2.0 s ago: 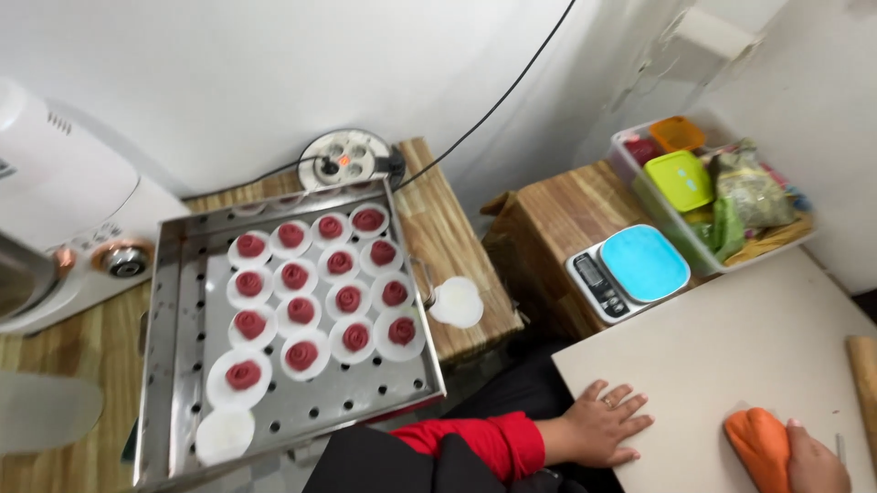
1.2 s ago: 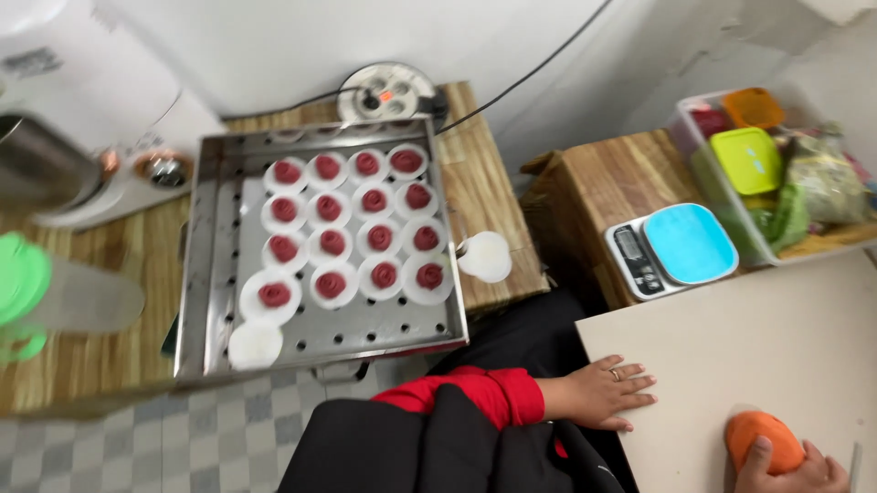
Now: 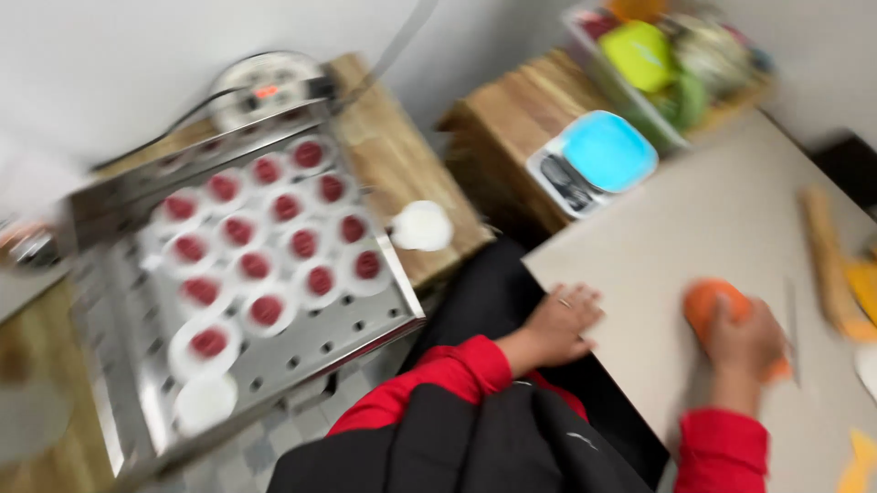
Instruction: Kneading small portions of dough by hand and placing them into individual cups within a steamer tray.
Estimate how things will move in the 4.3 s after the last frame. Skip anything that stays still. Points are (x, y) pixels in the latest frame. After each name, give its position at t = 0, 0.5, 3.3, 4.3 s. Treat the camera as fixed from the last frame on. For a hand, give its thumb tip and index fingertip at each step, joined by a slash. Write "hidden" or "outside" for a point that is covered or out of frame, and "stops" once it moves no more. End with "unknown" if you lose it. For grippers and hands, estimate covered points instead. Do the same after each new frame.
orange dough lump: (729, 326) (715, 387) hidden hidden
left hand: (593, 346)/(603, 313) (686, 398)/(709, 325) outside outside
right hand: (724, 297)/(736, 311) (739, 391)/(768, 389) (459, 141)/(462, 146) (308, 232)/(313, 226)

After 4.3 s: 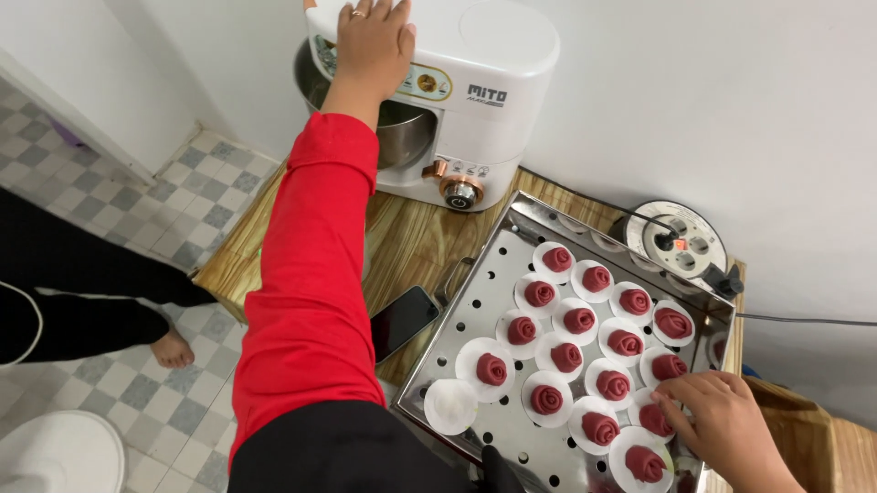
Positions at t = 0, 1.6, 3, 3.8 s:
square metal steamer tray: (569, 349) (563, 364) (503, 304) (520, 343)
left hand: (408, 23)/(407, 1) (411, 57)/(389, 19) (461, 317)/(450, 258) (445, 331)/(437, 283)
right hand: (660, 400)/(663, 396) outside/(705, 447) outside/(728, 457) outside/(737, 451)

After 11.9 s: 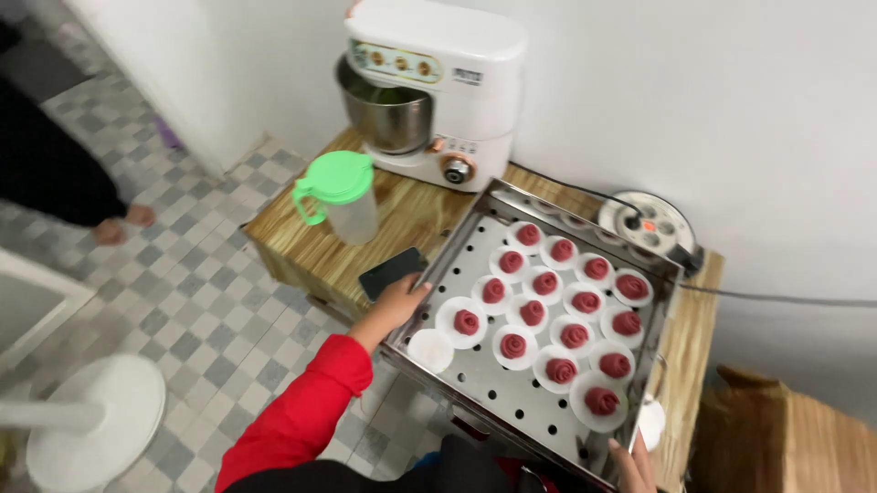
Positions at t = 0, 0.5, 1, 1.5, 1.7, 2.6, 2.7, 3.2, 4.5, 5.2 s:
square metal steamer tray: (537, 326) (522, 304) stops
left hand: (429, 284)/(420, 273) (582, 335)/(604, 303) outside outside outside outside outside outside (529, 404)/(542, 383) (468, 337)/(461, 310)
right hand: (612, 449)/(634, 424) outside outside outside outside outside outside outside (617, 466)/(613, 456) (539, 396)/(532, 387)

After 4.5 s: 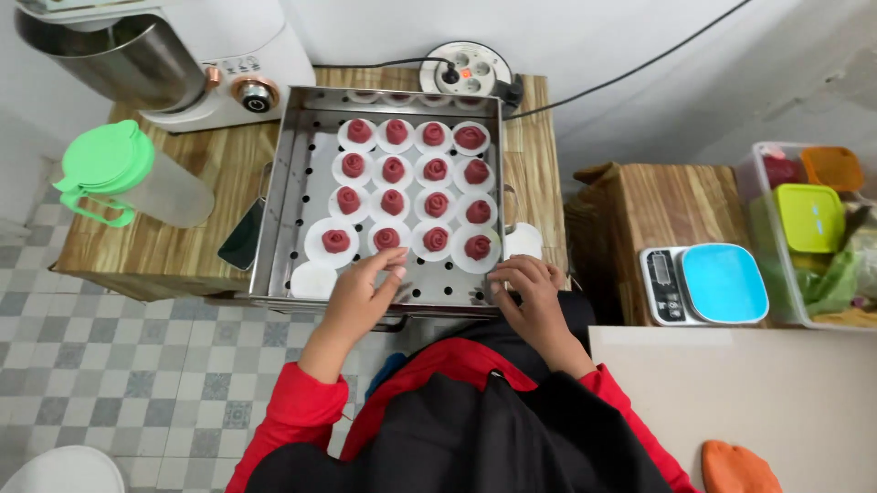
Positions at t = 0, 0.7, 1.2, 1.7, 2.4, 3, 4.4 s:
red dough rose: (336, 241) (336, 241) (338, 242) (329, 246) (320, 225) hidden hidden
red dough rose: (348, 201) (348, 201) (348, 201) (348, 201) (348, 201) (348, 201) (322, 177)
left hand: (404, 274)/(409, 251) (343, 248)/(326, 228) (341, 254)/(332, 238) (339, 254)/(324, 248) (331, 230)/(312, 223) (325, 191)/(315, 181) (335, 191)/(322, 173)
right hand: (496, 283)/(490, 278) (425, 265)/(418, 261) stops

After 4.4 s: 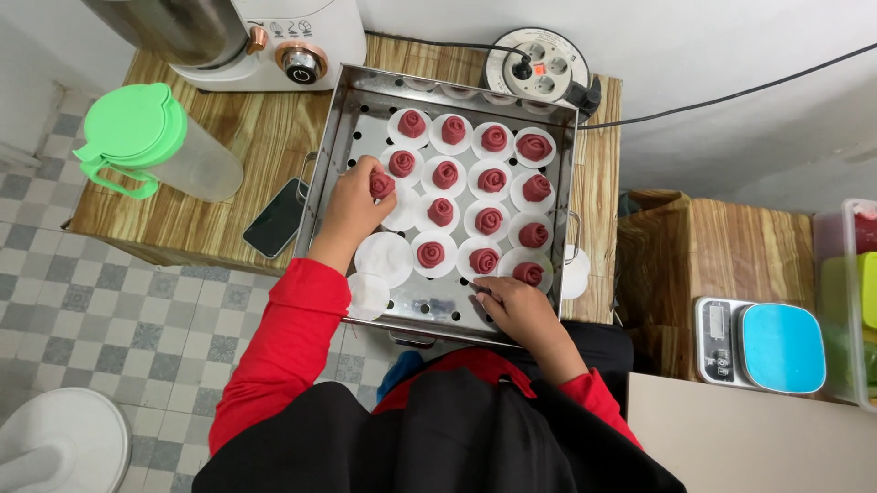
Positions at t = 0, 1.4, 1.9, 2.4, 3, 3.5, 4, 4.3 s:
orange dough lump: hidden outside outside outside (608, 365) (604, 389) (591, 413) (607, 436)
red dough rose: (380, 183) hidden (421, 291) stops
left hand: (390, 198)/(379, 177) (467, 275)/(463, 256) (518, 304)/(518, 290) (655, 438)/(668, 394) (566, 336)/(552, 286) (578, 314)/(565, 307) (611, 407)/(603, 393) (614, 456)/(620, 436)
right hand: (480, 293)/(475, 281) outside outside outside (674, 408)/(671, 358) (646, 438)/(661, 383) (661, 468)/(630, 389) (577, 440)/(600, 394)

